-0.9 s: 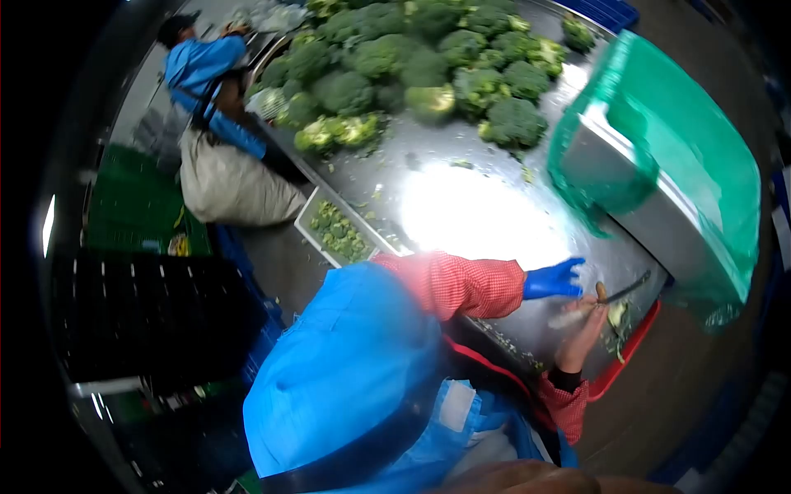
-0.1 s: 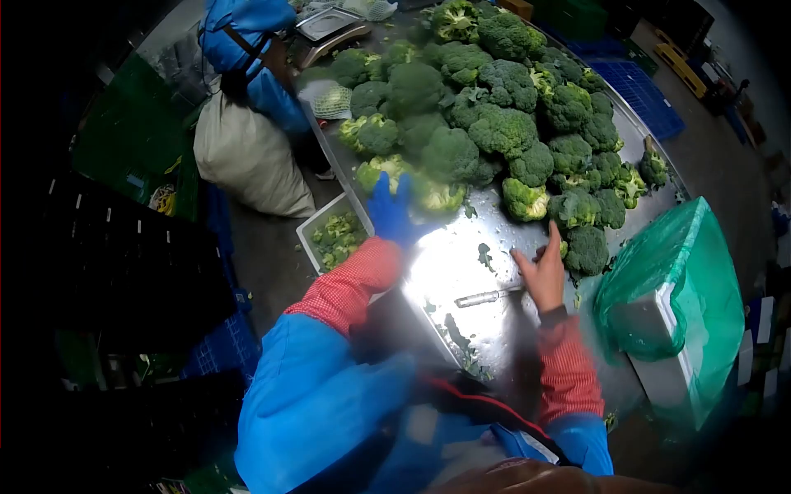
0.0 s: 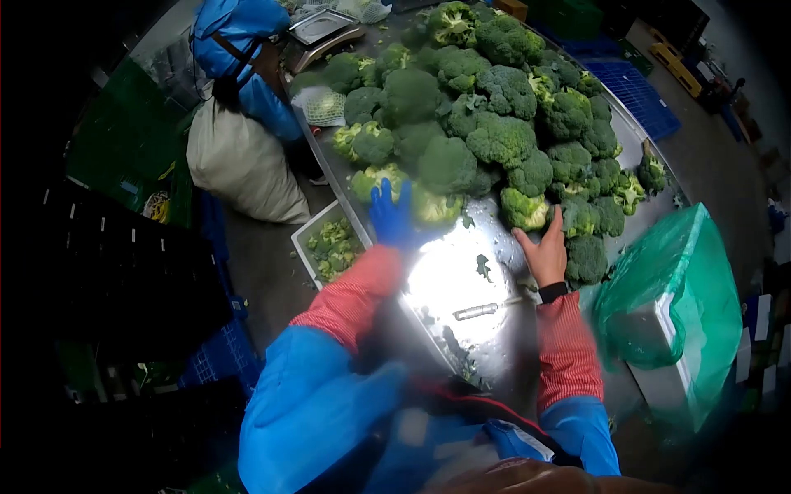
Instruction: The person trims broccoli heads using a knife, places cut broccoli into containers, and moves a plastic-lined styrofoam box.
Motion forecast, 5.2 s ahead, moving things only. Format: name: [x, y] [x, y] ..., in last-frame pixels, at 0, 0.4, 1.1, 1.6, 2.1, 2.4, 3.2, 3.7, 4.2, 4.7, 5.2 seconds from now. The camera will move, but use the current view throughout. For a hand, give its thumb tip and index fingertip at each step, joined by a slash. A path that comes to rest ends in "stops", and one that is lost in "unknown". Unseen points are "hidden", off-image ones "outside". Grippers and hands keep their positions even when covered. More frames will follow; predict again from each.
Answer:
small broccoli head: [525, 207] [521, 210] [506, 193] [497, 181] [474, 148] [459, 119] [466, 126] stops
pale trimmed broccoli head: [377, 184] [380, 195] [373, 183] [370, 169] [361, 132] [358, 104] [370, 131] stops
pale trimmed broccoli head: [436, 204] [441, 204] [441, 191] [432, 173] [423, 137] [416, 111] [409, 106] stops
round broccoli head: [577, 219] [577, 219] [577, 219] [577, 219] [577, 219] [577, 219] [577, 219] [542, 226] [368, 135] [424, 143] [424, 143]
dark green broccoli head: [585, 259] [585, 259] [585, 259] [585, 259] [585, 259] [585, 259] [584, 261] [565, 264] [414, 148] hidden hidden
left hand: [444, 236]/[415, 179] [449, 217]/[414, 182] [450, 209]/[417, 158] [446, 193]/[410, 138] [422, 156]/[403, 104] [413, 128]/[397, 82] [514, 216]/[528, 177] [531, 215]/[537, 188] [355, 74]/[358, 81] [504, 171]/[514, 139] [581, 205]/[600, 183]
right hand: [518, 233]/[561, 207] [508, 230]/[541, 193] [500, 205]/[532, 172] [489, 193]/[517, 160] [466, 159]/[490, 128] [450, 131]/[472, 100] [599, 243]/[630, 243] [579, 258]/[586, 255] [437, 149]/[437, 156] [621, 213]/[643, 233] [611, 233]/[615, 239]

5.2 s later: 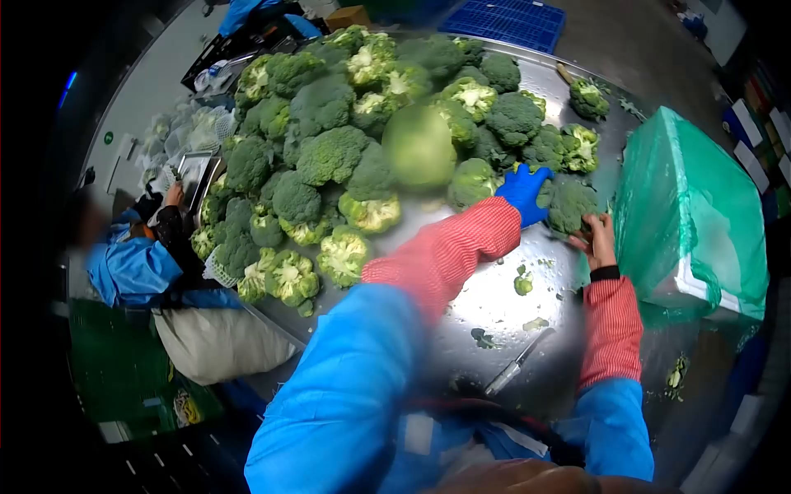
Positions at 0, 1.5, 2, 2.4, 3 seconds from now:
metal knife: [519, 361] [519, 361] [525, 400] hidden hidden
dark green broccoli head: [571, 204] [335, 343] stops
small broccoli floret: [523, 283] hidden [362, 413] hidden hidden
left hand: [541, 214]/[548, 173] [532, 306]/[539, 287] [376, 401]/[356, 392] [359, 389]/[335, 380] [629, 244]/[603, 254]
right hand: [589, 215]/[594, 212] [528, 374]/[536, 364] [527, 403]/[529, 394] [494, 418]/[487, 394] [759, 336]/[754, 348]

